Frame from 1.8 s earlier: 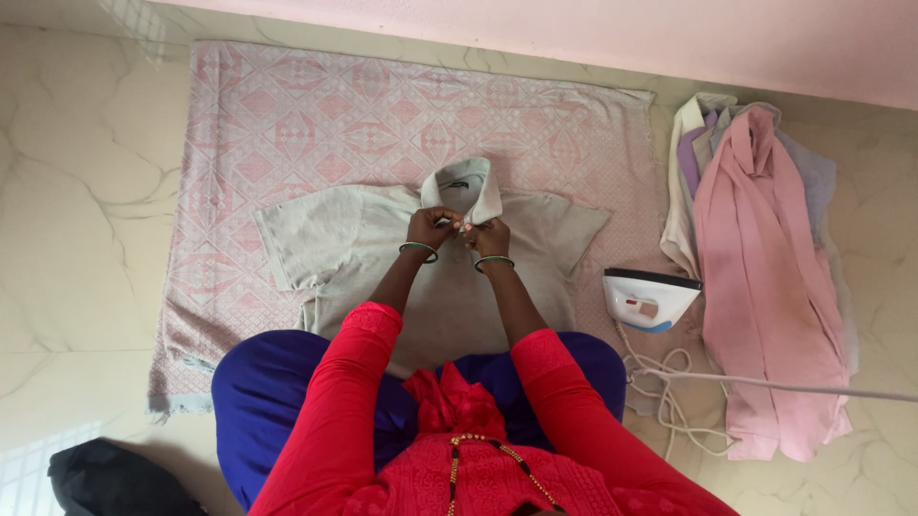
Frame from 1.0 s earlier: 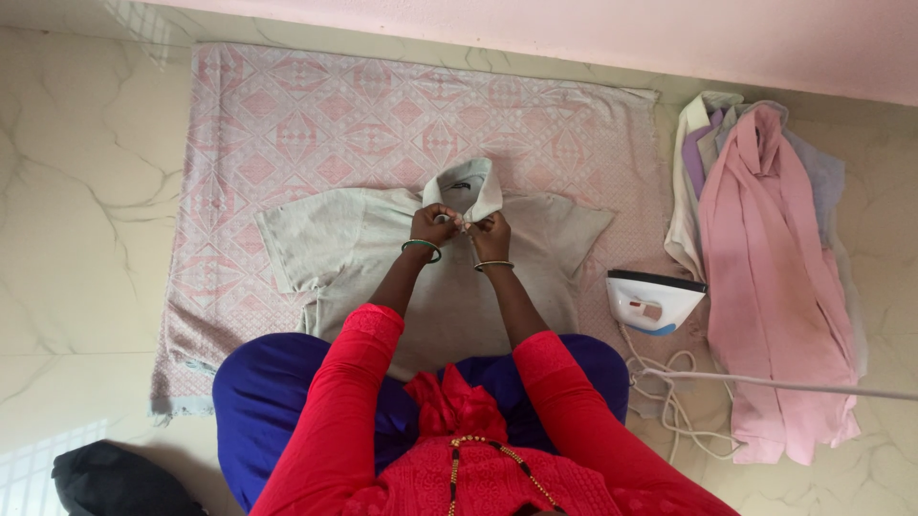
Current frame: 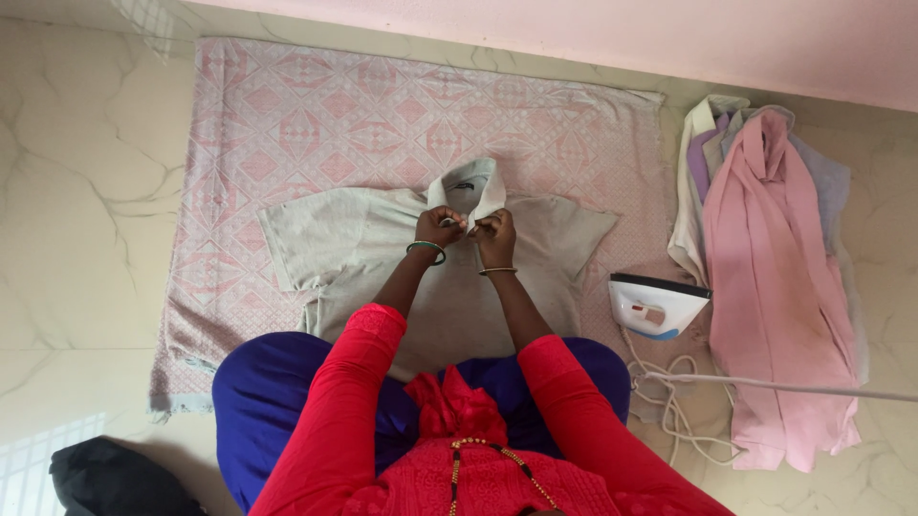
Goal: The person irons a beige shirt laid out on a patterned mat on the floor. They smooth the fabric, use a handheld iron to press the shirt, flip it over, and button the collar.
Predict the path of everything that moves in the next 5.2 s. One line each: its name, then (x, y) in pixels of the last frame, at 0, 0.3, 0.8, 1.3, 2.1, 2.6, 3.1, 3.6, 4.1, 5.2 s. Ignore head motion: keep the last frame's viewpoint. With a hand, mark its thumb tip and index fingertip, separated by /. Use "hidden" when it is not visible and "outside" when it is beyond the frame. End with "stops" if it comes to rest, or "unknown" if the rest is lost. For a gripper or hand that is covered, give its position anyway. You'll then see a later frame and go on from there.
beige polo shirt: (449, 281) (450, 281) (449, 281) (453, 280) (450, 283) (448, 282) (447, 282) (443, 282) (441, 259) (419, 192)
left hand: (464, 224)/(458, 222) (465, 224)/(459, 222) (463, 225)/(462, 221) (464, 223)/(458, 213) (464, 235)/(460, 230) (461, 226)/(455, 223) (461, 220)/(451, 208) (459, 217)/(449, 215) (358, 191)/(344, 170) (320, 263)/(276, 251)
right hand: (476, 227)/(486, 213) (470, 227)/(480, 217) (465, 224)/(483, 212) (472, 225)/(488, 207) (473, 233)/(486, 223) (467, 227)/(476, 213) (468, 222)/(485, 206) (463, 225)/(479, 208) (521, 185)/(539, 160) (501, 255)/(546, 244)

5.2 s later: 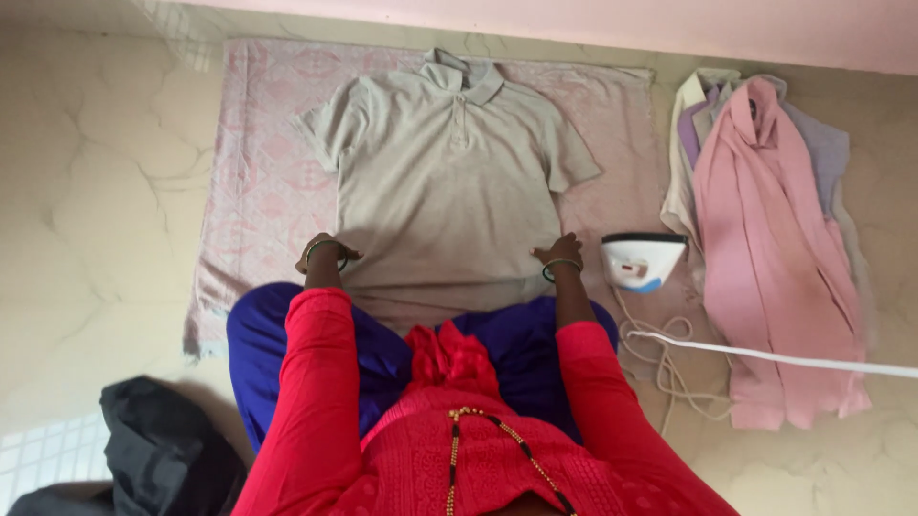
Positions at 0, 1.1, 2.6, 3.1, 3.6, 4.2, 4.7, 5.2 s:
beige polo shirt: (449, 189) (464, 209) (456, 226) stops
left hand: (362, 255)/(325, 247) (374, 240)/(356, 206) (309, 185)/(300, 171) (463, 114)/(441, 140) (458, 119)/(456, 115) (459, 121)/(463, 109) (460, 124)/(460, 94) (382, 152)/(365, 133)
right hand: (528, 247)/(572, 236) (552, 259)/(552, 245) (537, 291)/(547, 253) (508, 276)/(519, 234) stops

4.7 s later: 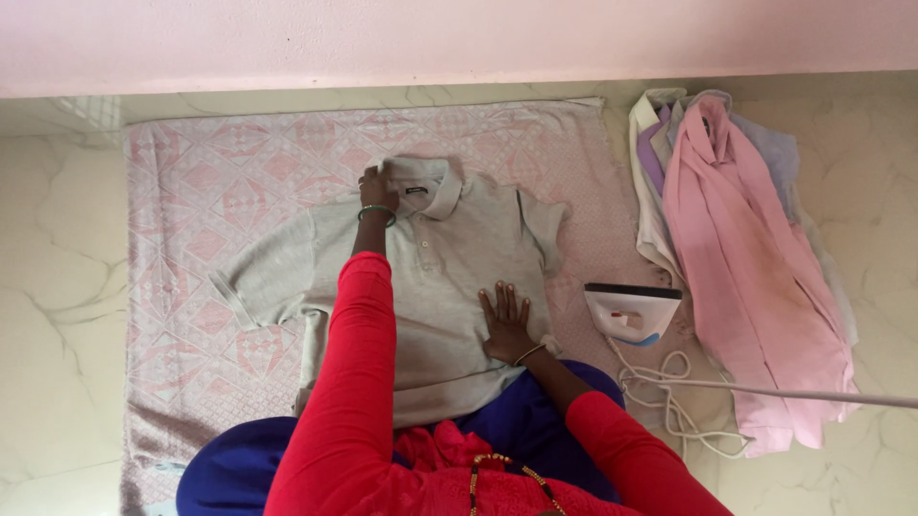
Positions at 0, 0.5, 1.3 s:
beige polo shirt: (425, 295) (422, 298) (418, 247)
left hand: (396, 186)/(391, 155) (316, 233)/(293, 215) (280, 136)/(270, 132)
right hand: (486, 343)/(484, 291) (481, 336)/(481, 288) (511, 119)/(519, 104)

